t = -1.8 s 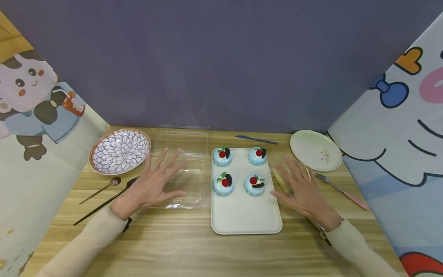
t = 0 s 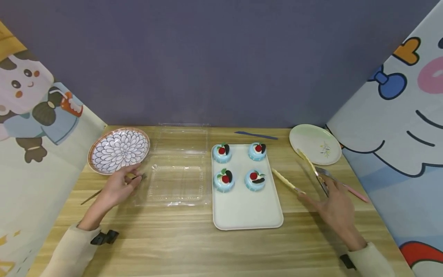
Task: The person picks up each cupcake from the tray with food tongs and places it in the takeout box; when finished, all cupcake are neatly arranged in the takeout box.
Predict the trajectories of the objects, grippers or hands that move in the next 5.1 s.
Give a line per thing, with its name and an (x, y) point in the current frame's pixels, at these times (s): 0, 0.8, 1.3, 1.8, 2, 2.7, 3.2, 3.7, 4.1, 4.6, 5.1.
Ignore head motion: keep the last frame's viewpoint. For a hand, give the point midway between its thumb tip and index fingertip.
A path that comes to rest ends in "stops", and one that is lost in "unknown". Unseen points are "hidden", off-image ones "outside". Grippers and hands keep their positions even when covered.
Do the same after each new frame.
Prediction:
yellow-tipped food tongs: (311, 189) (314, 182) (297, 178) (293, 176) (291, 169) (241, 159) (200, 168) (193, 167) (192, 170) (198, 167) (235, 154)
blue cupcake with cherry: (255, 180) (255, 180) (255, 180) (254, 178) (251, 170) (200, 160) (165, 173) (160, 171) stops
right hand: (315, 187) (315, 184) (294, 179) (291, 176) (290, 170) (239, 161) (196, 170) (188, 169) (187, 171) (192, 170) (230, 156)

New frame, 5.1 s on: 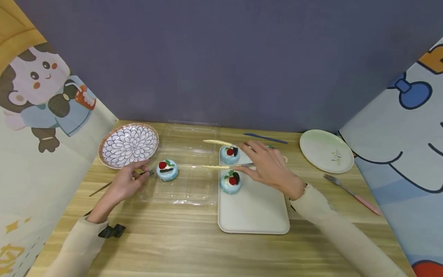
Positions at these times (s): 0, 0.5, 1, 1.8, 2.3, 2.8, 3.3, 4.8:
yellow-tipped food tongs: (244, 156) (296, 156) (304, 163) (298, 167) (292, 158) (238, 172) (214, 177) (246, 168)
blue cupcake with cherry: (266, 155) (266, 155) (266, 155) (258, 160) (247, 149) (194, 173) (175, 186) (172, 188)
right hand: (238, 158) (292, 156) (304, 162) (296, 168) (289, 160) (234, 173) (207, 179) (242, 170)

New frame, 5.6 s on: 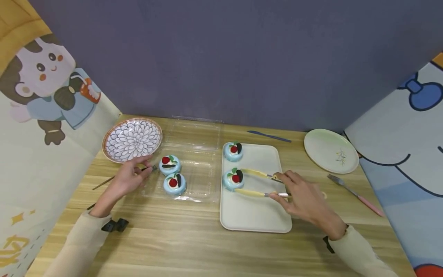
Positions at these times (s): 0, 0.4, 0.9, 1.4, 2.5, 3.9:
yellow-tipped food tongs: (277, 187) (275, 187) (273, 187) (275, 187) (237, 166) (222, 167)
blue cupcake with cherry: (233, 179) (233, 179) (234, 178) (237, 178) (198, 163) (191, 167)
right hand: (275, 188) (272, 188) (270, 187) (273, 187) (235, 168) (219, 167)

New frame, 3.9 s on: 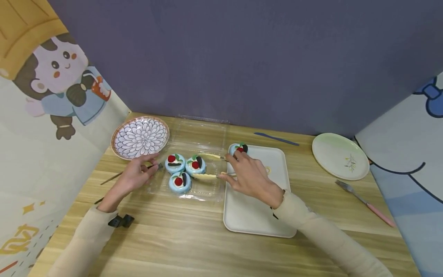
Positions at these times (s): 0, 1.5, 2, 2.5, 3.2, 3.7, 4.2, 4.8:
yellow-tipped food tongs: (227, 168) (274, 163) (272, 164) (278, 175) (280, 176) (256, 172) (242, 180) (239, 178)
blue cupcake with cherry: (238, 151) (238, 151) (240, 153) (243, 163) (244, 163) (216, 162) (205, 182) (204, 182)
right hand: (224, 168) (274, 163) (271, 163) (276, 174) (277, 176) (255, 173) (236, 180) (232, 179)

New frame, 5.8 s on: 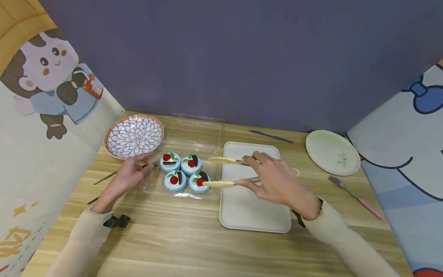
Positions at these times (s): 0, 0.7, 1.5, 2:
yellow-tipped food tongs: (248, 172) (325, 183) (320, 196) (320, 196)
right hand: (242, 173) (330, 183) (328, 196) (327, 197)

